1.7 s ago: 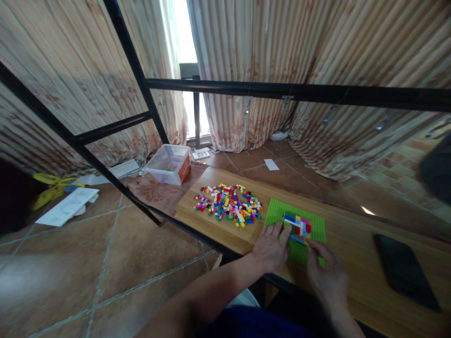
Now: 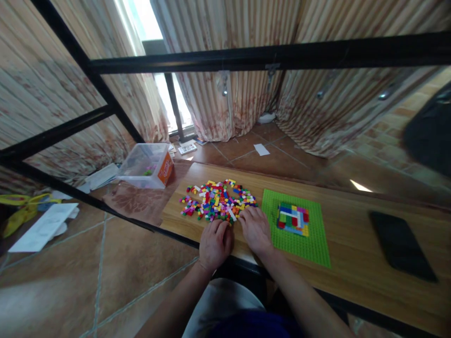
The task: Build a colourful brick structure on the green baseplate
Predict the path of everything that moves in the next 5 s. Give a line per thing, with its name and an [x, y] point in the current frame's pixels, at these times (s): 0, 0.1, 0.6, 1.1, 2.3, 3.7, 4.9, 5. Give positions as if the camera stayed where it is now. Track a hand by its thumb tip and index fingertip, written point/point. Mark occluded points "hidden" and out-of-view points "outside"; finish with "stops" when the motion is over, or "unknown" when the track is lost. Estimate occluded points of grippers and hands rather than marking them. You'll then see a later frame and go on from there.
small yellow brick: [258, 225] [260, 226] [270, 232] [318, 231] [308, 218] hidden hidden hidden
right hand: [241, 217]/[240, 220] [240, 217]/[240, 221] [275, 235]/[269, 232] [322, 233]/[317, 234] [312, 218]/[310, 220] [284, 221]/[278, 217] [243, 208]/[239, 210] [243, 208]/[239, 210]

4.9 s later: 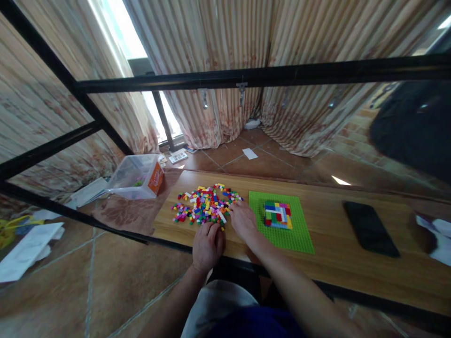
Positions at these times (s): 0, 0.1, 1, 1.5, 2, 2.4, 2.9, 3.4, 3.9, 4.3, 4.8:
small yellow brick: hidden hidden [273, 214] [289, 216] [291, 217] [290, 215] hidden hidden hidden hidden hidden
right hand: [232, 210]/[229, 213] [232, 210]/[229, 212] [276, 218]/[274, 214] [294, 219]/[291, 216] [296, 217]/[290, 218] [291, 213]/[290, 218] [289, 213]/[289, 223] [291, 205]/[289, 220] [282, 213]/[288, 218] [278, 211]/[282, 211] [226, 223]/[221, 219]

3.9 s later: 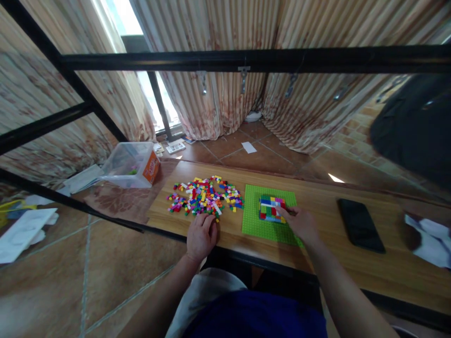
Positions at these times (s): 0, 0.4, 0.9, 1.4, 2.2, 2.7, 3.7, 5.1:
long white brick: [216, 208] [216, 208] [216, 208] [219, 211] [225, 215] [228, 223] [259, 242] [252, 236]
left hand: [215, 223]/[216, 217] [215, 224]/[217, 218] [215, 224]/[217, 218] [214, 223]/[217, 217] [217, 223]/[218, 213] [225, 219]/[225, 216] [256, 234]/[253, 216] [250, 227]/[253, 222]
right hand: [277, 206]/[283, 212] [273, 204]/[277, 204] [221, 214]/[217, 210] [224, 212]/[218, 210] [231, 220]/[229, 219] [232, 225]/[231, 224] [296, 221]/[294, 220] [279, 217]/[278, 215]

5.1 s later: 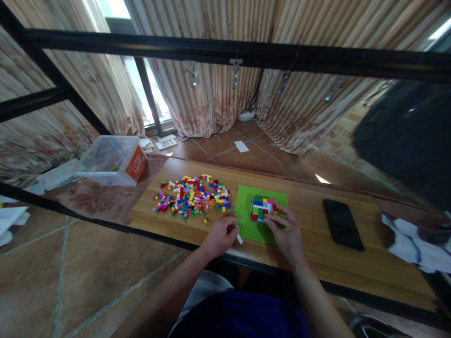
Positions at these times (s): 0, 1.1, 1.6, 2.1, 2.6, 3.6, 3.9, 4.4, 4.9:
right hand: [267, 219]/[266, 217] [268, 226]/[262, 218] [255, 231]/[249, 225] [238, 231]/[235, 230] [240, 233]/[236, 233] [268, 218]/[268, 218] [269, 222]/[266, 219] [271, 224]/[265, 219] [249, 245]/[247, 237]

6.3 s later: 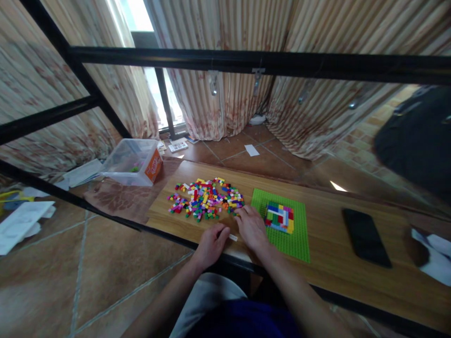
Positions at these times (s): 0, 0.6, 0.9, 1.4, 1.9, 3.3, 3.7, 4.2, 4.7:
small yellow brick: hidden hidden hidden [234, 229] [232, 225] [288, 221] [292, 221] hidden hidden
left hand: [230, 228]/[229, 240] [235, 226]/[235, 229] [237, 229]/[234, 232] [238, 229]/[233, 232] [237, 228]/[233, 228] [238, 230]/[236, 228] stops
right hand: [237, 216]/[234, 216] [234, 228]/[231, 228] [234, 228]/[231, 228] [235, 220]/[232, 221] [234, 226]/[231, 225] [287, 226]/[283, 226] [292, 224]/[293, 221] [289, 219]/[295, 214] [289, 220]/[291, 213]

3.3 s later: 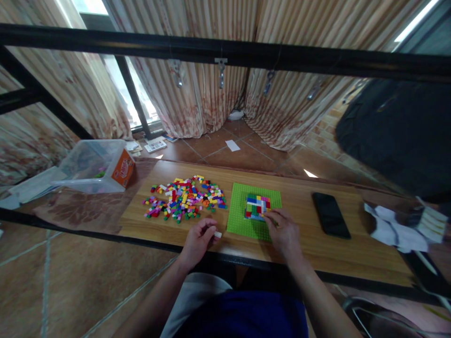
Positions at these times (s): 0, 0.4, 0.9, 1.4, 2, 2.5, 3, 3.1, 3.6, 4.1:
long white brick: [218, 235] [218, 235] [218, 234] [219, 235] [246, 238] [264, 233] [269, 229] [268, 223] [264, 217] [265, 216]
left hand: [218, 227]/[217, 225] [218, 227]/[217, 225] [218, 227]/[217, 225] [219, 227]/[218, 226] [247, 236]/[247, 233] [261, 230]/[261, 231] [264, 226]/[262, 227] [261, 224]/[260, 224] [251, 215]/[250, 204] [258, 213]/[248, 198]
right hand: [265, 216]/[262, 217] [269, 213]/[270, 211] [267, 209]/[272, 203] [266, 210]/[268, 203] [254, 245]/[247, 234] [267, 237]/[262, 230] [275, 232]/[269, 227] [276, 228]/[270, 224] [273, 219]/[268, 216] [270, 216]/[269, 216]

